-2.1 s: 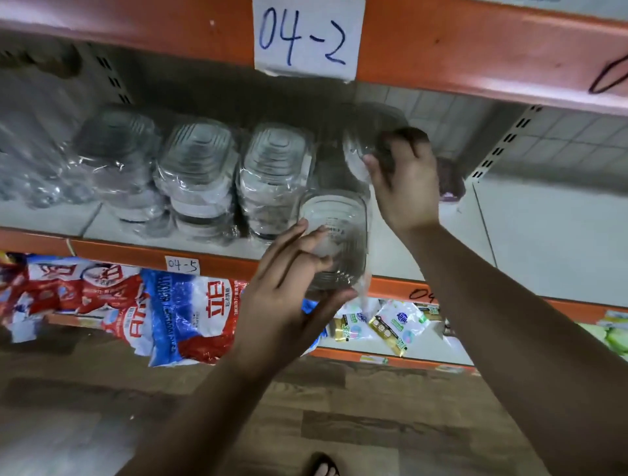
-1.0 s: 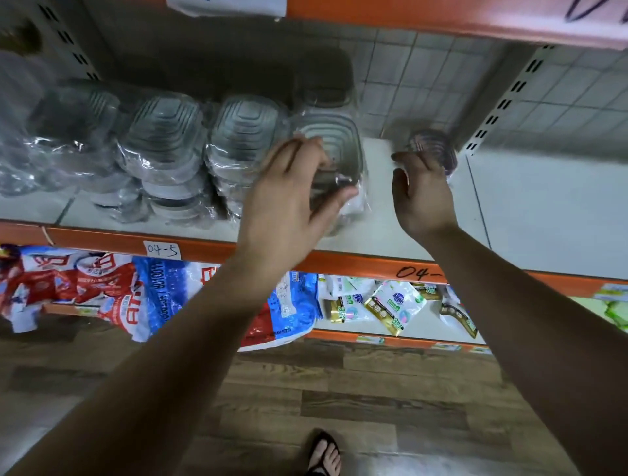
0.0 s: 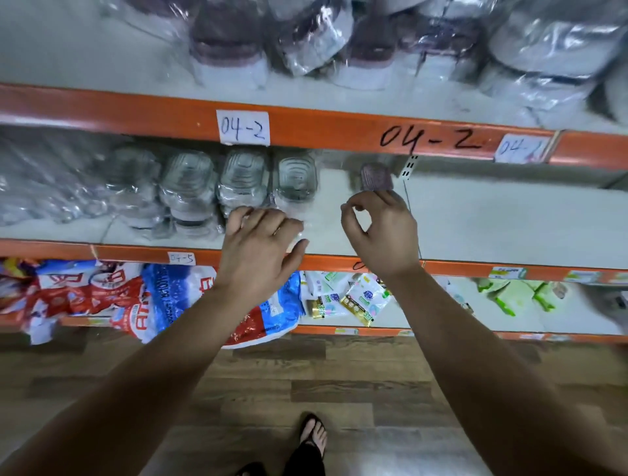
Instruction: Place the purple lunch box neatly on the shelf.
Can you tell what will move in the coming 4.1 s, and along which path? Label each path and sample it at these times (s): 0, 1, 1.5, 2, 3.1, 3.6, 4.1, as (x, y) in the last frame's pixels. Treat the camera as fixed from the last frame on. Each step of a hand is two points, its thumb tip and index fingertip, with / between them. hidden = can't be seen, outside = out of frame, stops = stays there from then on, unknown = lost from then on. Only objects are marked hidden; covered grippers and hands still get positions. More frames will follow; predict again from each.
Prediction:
purple lunch box: (228, 44) (228, 44) (228, 44) (203, 46) (189, 31) outside (450, 138)
purple lunch box: hidden outside outside outside (298, 0) outside (517, 153)
left hand: (301, 236)/(294, 226) (302, 17)/(284, 26) (258, 61)/(241, 34) (221, 65)/(189, 48) (207, 59)/(187, 44) (257, 24)/(230, 21) (450, 180)/(403, 155)
right hand: (349, 206)/(350, 206) (423, 35)/(408, 40) outside outside (246, 30)/outside outside (558, 182)/(564, 147)

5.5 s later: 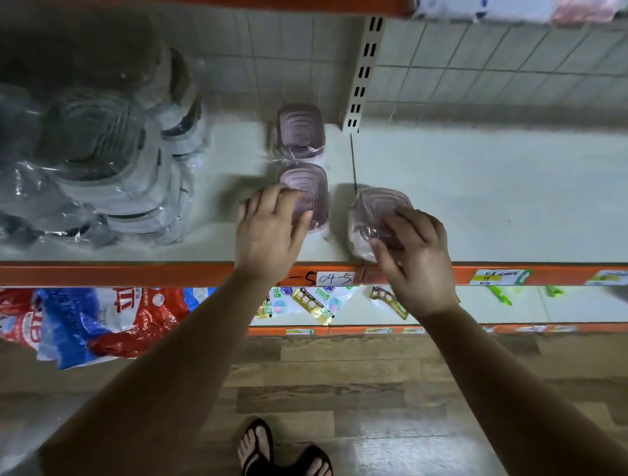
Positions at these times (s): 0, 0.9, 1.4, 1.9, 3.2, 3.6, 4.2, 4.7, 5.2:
purple lunch box: (380, 222) (358, 151) (365, 145) stops
left hand: (305, 211)/(293, 200) (278, 225)/(264, 208) (211, 293)/(217, 281) unknown
right hand: (375, 240)/(387, 220) (356, 179)/(362, 152) (393, 247)/(389, 217) unknown

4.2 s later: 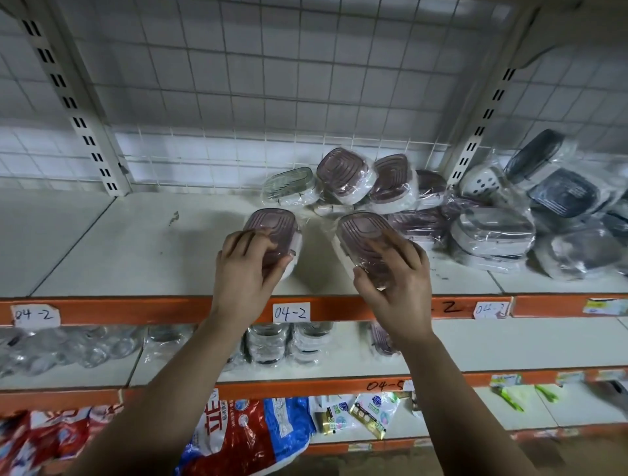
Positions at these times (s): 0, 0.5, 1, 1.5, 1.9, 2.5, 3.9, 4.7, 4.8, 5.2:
purple lunch box: (272, 238) (477, 330) (548, 401) (444, 369) (425, 359) (409, 309) stops
purple lunch box: (365, 245) (526, 314) (544, 378) (438, 352) (421, 338) (421, 344) stops
left hand: (288, 256)/(269, 253) (442, 330)/(411, 322) (508, 406)/(473, 399) (431, 382)/(415, 379) (415, 369)/(401, 366) (402, 303)/(389, 297) (474, 348)/(455, 347) (352, 220)/(344, 209) (359, 201)/(349, 186) (372, 171)/(352, 162)
right hand: (358, 267)/(367, 240) (526, 337)/(523, 308) (552, 396)/(542, 373) (436, 361)/(431, 343) (422, 346)/(417, 339) (442, 360)/(441, 346) (536, 347)/(512, 336) (409, 242)/(407, 239) stops

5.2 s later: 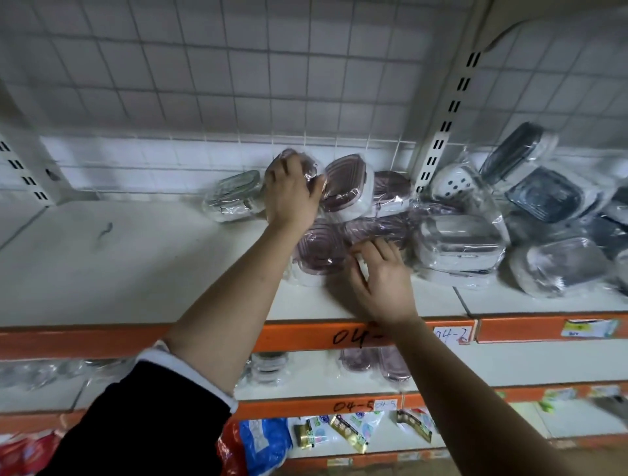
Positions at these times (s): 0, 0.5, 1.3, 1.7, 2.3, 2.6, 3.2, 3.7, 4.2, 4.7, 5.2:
purple lunch box: (297, 174) (291, 173) (250, 215) (247, 215) (389, 317) (460, 404) (415, 414) (374, 362) (368, 357) (367, 347) (362, 352)
purple lunch box: (346, 187) (346, 187) (332, 181) (344, 200) (520, 332) (618, 422) (487, 412) (411, 326) (396, 320) (401, 321) (401, 321)
left hand: (320, 176)/(299, 164) (302, 187)/(288, 179) (266, 243)/(258, 234) (266, 245)/(257, 235) (422, 362)/(397, 338) (501, 455)/(465, 421) (434, 444)/(421, 431) (385, 383)/(378, 372) (378, 375)/(373, 365) (381, 370)/(373, 355) (433, 424)/(419, 417)
right hand: (354, 256)/(355, 256) (356, 257)/(357, 254) (325, 214)/(341, 181) (342, 217)/(361, 202) (515, 348)/(517, 310) (593, 435)/(590, 394) (481, 422)/(482, 402) (406, 329)/(411, 317) (394, 332)/(393, 317) (422, 370)/(418, 359) (469, 416)/(460, 402)

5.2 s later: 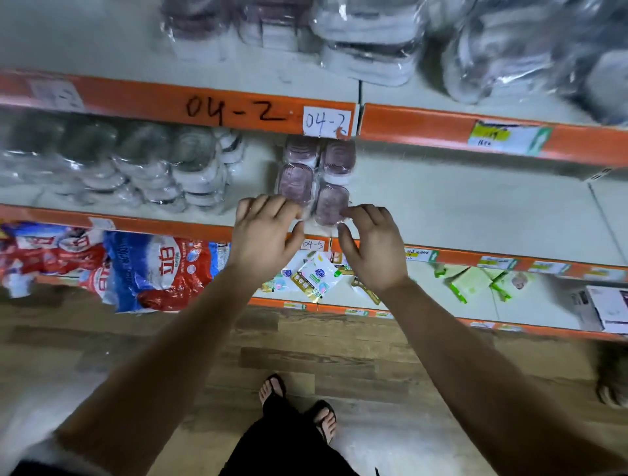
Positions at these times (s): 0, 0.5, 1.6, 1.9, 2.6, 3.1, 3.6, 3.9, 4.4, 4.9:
purple lunch box: (196, 27) (196, 27) (160, 10) outside outside outside outside (158, 41) (239, 225) (255, 220)
purple lunch box: outside outside outside outside outside outside outside (271, 19) (338, 225) (329, 206)
left hand: (298, 221)/(293, 219) (171, 114)/(166, 119) (171, 51)/(160, 18) (150, 21)/(155, 10) (174, 30)/(155, 11) (165, 31)/(151, 13) (147, 17)/outside (175, 79)/(168, 67) (252, 250)/(242, 230) (261, 237)/(253, 226)
right hand: (345, 226)/(344, 217) (283, 122)/(279, 109) outside outside outside outside outside (264, 64)/(294, 33) (331, 255)/(351, 232) (326, 221)/(338, 208)

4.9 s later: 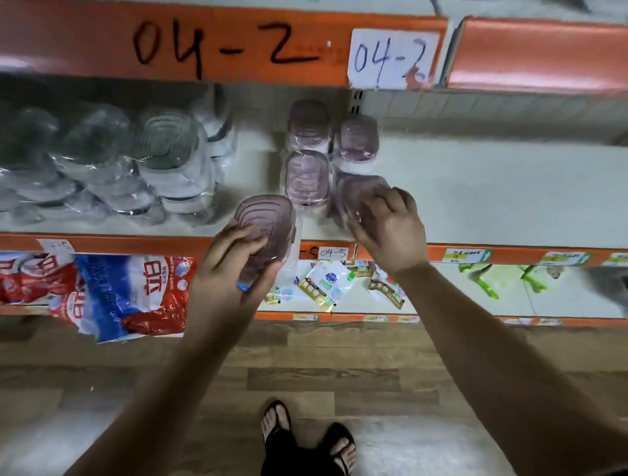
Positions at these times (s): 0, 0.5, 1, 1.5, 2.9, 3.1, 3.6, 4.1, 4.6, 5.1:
purple lunch box: (263, 234) (300, 192) (312, 116) (314, 113) hidden hidden hidden hidden hidden hidden
purple lunch box: (361, 203) (356, 192) stops
left hand: (273, 258)/(259, 240) (301, 214)/(289, 199) (332, 111)/(322, 106) (326, 166)/(322, 154) outside outside outside outside outside outside
right hand: (355, 223)/(369, 205) (363, 203)/(367, 193) (375, 204)/(379, 194) (377, 210)/(381, 201) outside outside outside outside outside outside

